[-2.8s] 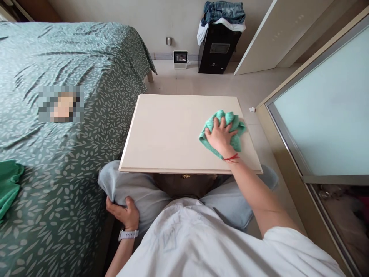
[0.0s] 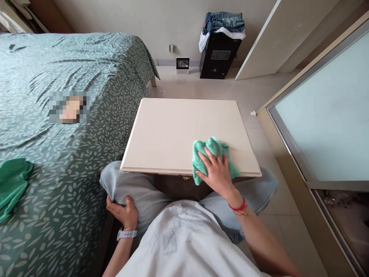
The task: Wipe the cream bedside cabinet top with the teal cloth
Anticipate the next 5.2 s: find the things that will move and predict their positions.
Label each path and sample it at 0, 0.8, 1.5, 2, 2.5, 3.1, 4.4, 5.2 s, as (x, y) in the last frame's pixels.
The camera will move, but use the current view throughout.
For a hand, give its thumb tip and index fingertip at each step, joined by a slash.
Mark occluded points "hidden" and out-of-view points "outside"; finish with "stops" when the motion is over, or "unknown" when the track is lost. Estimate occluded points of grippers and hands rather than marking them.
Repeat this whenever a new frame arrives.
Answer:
teal cleaning cloth: (213, 158) (234, 117) (160, 107) (147, 122) (211, 112) (201, 119) (230, 126) (144, 131)
right hand: (196, 168)/(195, 153) (226, 113)/(231, 108) (148, 108)/(151, 101) (137, 128)/(134, 119) (198, 111)/(199, 104) (187, 116)/(193, 111) (218, 121)/(220, 115) (133, 140)/(130, 128)

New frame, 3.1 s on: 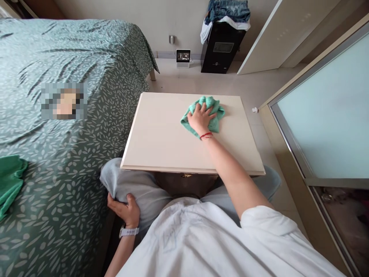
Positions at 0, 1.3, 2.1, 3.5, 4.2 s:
teal cleaning cloth: (204, 115) (233, 123) (144, 127) (220, 138) (144, 149)
right hand: (189, 112)/(195, 107) (221, 118)/(223, 111) (133, 137)/(129, 125) (205, 132)/(213, 125) (132, 160)/(126, 148)

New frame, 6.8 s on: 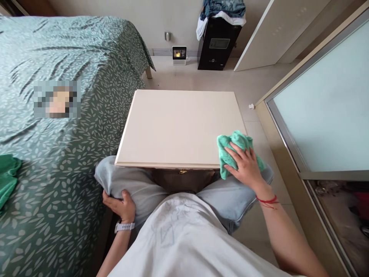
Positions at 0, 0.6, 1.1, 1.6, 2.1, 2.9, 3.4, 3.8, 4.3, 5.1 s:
teal cleaning cloth: (238, 153) (238, 121) (217, 100) (160, 100) (139, 123) (203, 104) (228, 117) (176, 116) (141, 133) (234, 118)
right hand: (223, 162)/(220, 149) (227, 120)/(230, 109) (205, 97)/(208, 92) (147, 103)/(147, 94) (122, 130)/(123, 130) (190, 100)/(190, 92) (216, 108)/(223, 103) (158, 115)/(164, 103) (127, 140)/(122, 130) (225, 111)/(228, 104)

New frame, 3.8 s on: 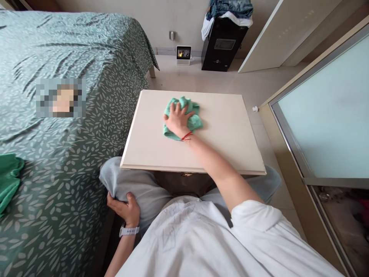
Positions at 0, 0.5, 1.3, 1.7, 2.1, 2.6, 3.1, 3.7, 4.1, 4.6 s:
teal cleaning cloth: (182, 118) (146, 134) (242, 121) (226, 125) (177, 122) (144, 141) (212, 121) (226, 134) (161, 131) (153, 138)
right hand: (164, 116)/(171, 104) (133, 141)/(128, 130) (232, 113)/(236, 107) (213, 120)/(217, 113) (157, 125)/(163, 110) (133, 154)/(123, 143) (198, 123)/(196, 111) (208, 134)/(209, 121) (146, 141)/(142, 125) (144, 149)/(135, 139)

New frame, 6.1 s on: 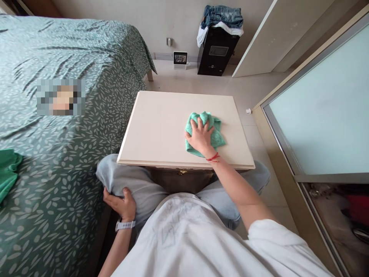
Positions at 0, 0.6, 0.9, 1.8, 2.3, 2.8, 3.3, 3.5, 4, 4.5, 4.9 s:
teal cleaning cloth: (204, 133) (137, 141) (154, 141) (234, 141) (166, 139) (129, 150) (179, 150) (209, 151) (238, 143) (231, 117) (228, 105)
right hand: (186, 132)/(190, 120) (120, 156)/(117, 143) (142, 151)/(135, 139) (217, 135)/(222, 126) (149, 148)/(148, 132) (123, 162)/(109, 160) (167, 165)/(159, 151) (195, 162)/(188, 148) (224, 140)/(224, 129) (219, 114)/(221, 107) (217, 101)/(219, 97)

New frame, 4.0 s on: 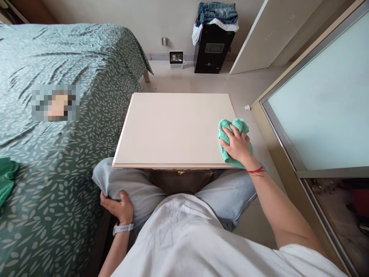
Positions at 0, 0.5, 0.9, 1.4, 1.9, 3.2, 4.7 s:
teal cleaning cloth: (235, 142) (228, 115) (224, 103) (203, 101) (156, 99) (205, 100) (147, 114)
right hand: (220, 139)/(221, 128) (215, 113)/(217, 105) (213, 99)/(215, 95) (188, 99)/(191, 94) (141, 102)/(142, 94) (192, 101)/(192, 93) (132, 120)/(130, 109)

